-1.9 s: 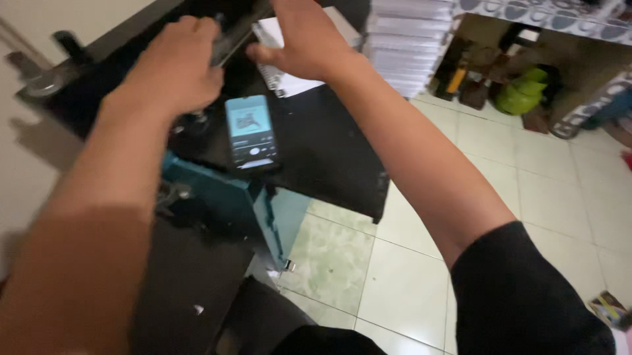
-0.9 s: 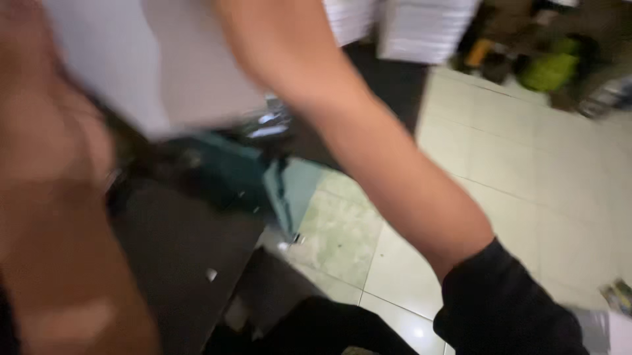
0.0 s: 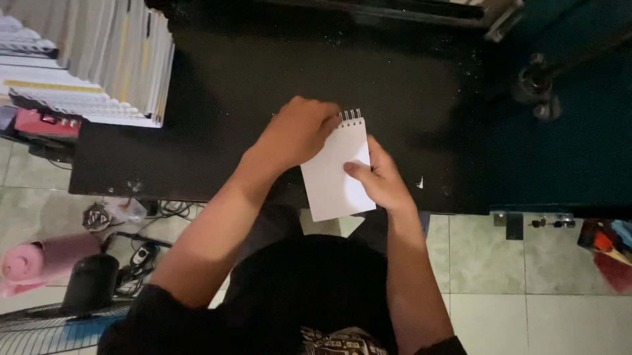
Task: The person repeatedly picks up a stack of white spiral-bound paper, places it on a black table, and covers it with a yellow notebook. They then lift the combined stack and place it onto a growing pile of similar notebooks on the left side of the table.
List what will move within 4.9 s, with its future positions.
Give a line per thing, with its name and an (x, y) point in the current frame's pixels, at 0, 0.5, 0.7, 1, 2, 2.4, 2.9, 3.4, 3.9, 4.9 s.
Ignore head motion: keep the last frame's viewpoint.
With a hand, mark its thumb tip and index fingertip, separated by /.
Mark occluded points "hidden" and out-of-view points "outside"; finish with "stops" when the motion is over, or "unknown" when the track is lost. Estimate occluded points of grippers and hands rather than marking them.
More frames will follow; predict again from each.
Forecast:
spiral-bound notebook with yellow cover: (334, 168) (340, 173) (342, 174) (339, 175) (340, 178) (339, 179) (332, 181) (335, 180) (339, 172) (329, 104)
left hand: (338, 124)/(338, 126) (357, 135)/(354, 122) (357, 136)/(363, 132) (318, 144)/(323, 142) (369, 138)/(374, 129) (370, 134)/(368, 137) (336, 153)/(339, 143) (316, 163)/(318, 150) (313, 159)/(323, 139) (316, 161)/(315, 130)
right hand: (349, 169)/(350, 150) (351, 177)/(352, 159) (351, 178)/(353, 161) (351, 179)/(352, 160) (350, 182)/(350, 161) (349, 182)/(350, 163) (348, 186)/(347, 168) (350, 185)/(348, 165) (357, 179)/(356, 158) (347, 154)/(359, 120)

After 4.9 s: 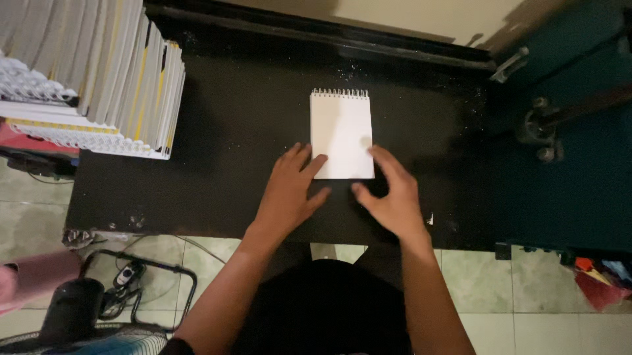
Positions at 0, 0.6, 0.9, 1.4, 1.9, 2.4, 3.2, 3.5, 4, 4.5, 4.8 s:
spiral-bound notebook with yellow cover: (342, 135) (346, 94) (347, 88) (348, 88) (351, 90) (388, 110) (428, 166) (429, 168) (435, 163) (430, 165) (435, 171)
left hand: (326, 190)/(325, 159) (326, 139)/(329, 118) (327, 130)/(332, 111) (325, 134)/(328, 110) (330, 138)/(328, 95) (372, 172)/(399, 144) (385, 223)/(397, 196) (395, 238)/(416, 186) (374, 208)/(397, 196) (384, 185)/(384, 194) (397, 201)/(382, 211)
right hand: (357, 184)/(371, 151) (360, 141)/(363, 125) (362, 133)/(363, 117) (362, 135)/(365, 120) (352, 145)/(380, 107) (423, 149)/(394, 119) (434, 201)/(411, 135) (426, 204)/(414, 135) (434, 197)/(424, 128) (421, 187)/(409, 141) (432, 191)/(408, 156)

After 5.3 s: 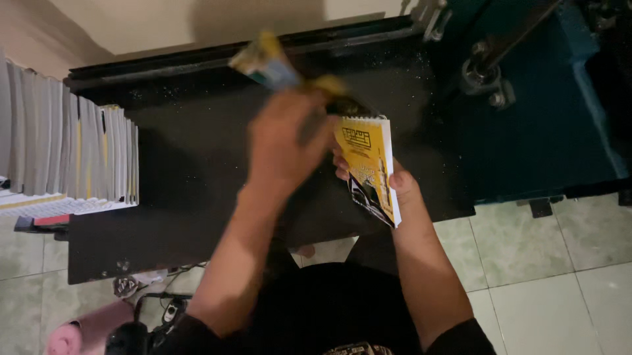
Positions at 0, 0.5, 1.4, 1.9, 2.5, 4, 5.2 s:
spiral-bound notebook with yellow cover: (368, 170) (355, 171) (324, 140) (294, 158) hidden outside hidden
left hand: (331, 121)/(324, 107) (343, 162)/(342, 144) (316, 147)/(290, 136) (298, 192)/(276, 139) outside outside (311, 182)/(302, 145)
right hand: (395, 191)/(343, 145) (395, 180)/(336, 152) (349, 145)/(351, 139) (367, 167)/(341, 149) (349, 179)/(328, 154) (341, 177)/(326, 156) outside

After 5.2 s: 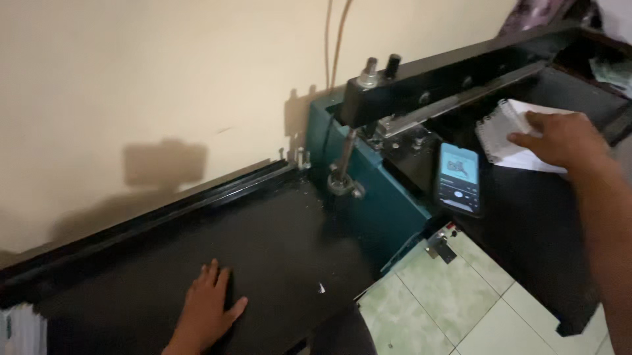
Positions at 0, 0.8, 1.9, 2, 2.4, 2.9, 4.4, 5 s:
spiral-bound notebook with yellow cover: (541, 130) (486, 180) (271, 295) (256, 301) (241, 301) (253, 300) (254, 309) (250, 316)
left hand: (248, 303)/(231, 273) (323, 257)/(317, 201) (260, 278)/(263, 278) (249, 271)/(251, 281) (238, 266)/(243, 272) (243, 276)/(242, 270) (268, 260)/(268, 249) (264, 270)/(264, 264)
right hand: (512, 141)/(531, 121) (510, 142)/(489, 149) (273, 288)/(270, 279) (265, 294)/(265, 281) (255, 303)/(245, 284) (263, 300)/(255, 282) (265, 305)/(258, 286) (264, 314)/(256, 300)

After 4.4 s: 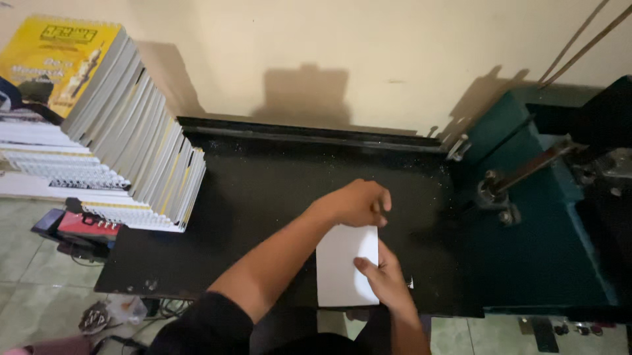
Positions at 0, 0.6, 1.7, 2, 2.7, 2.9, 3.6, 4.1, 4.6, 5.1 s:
spiral-bound notebook with yellow cover: (348, 261) (344, 265) (341, 248) (335, 233) (337, 183) (337, 182) (337, 174) (338, 176) stops
left hand: (385, 229)/(388, 219) (378, 236)/(380, 230) (325, 225)/(333, 214) (317, 210)/(312, 184) (327, 227)/(326, 205) (326, 222)/(325, 201) (327, 208)/(324, 188) (325, 211)/(324, 189) (322, 213)/(314, 183) (327, 218)/(319, 181)
right hand: (357, 264)/(357, 243) (354, 271)/(353, 255) (352, 268)/(361, 241) (349, 239)/(355, 220) (344, 226)/(344, 209) (344, 223)/(346, 204) (342, 208)/(345, 192) (344, 211)/(348, 194) (360, 217)/(369, 195) (345, 214)/(367, 191)

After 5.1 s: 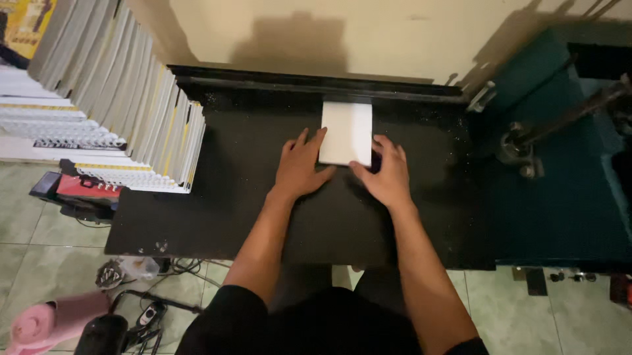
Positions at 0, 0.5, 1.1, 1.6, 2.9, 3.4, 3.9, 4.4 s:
spiral-bound notebook with yellow cover: (347, 131) (365, 155) (415, 185) (414, 190) (404, 198) (395, 202) (358, 213) (366, 193)
left hand: (335, 173)/(325, 133) (366, 217)/(362, 170) (382, 222)/(403, 187) (373, 199)/(379, 190) (416, 163)/(418, 142) (392, 177)/(392, 163) (370, 202)/(363, 168) (368, 198)/(363, 168)
right hand: (354, 168)/(377, 143) (393, 186)/(388, 160) (401, 202)/(400, 173) (406, 216)/(393, 173) (410, 220)/(388, 183) (404, 231)/(393, 206) (381, 220)/(402, 177) (381, 196)/(394, 171)

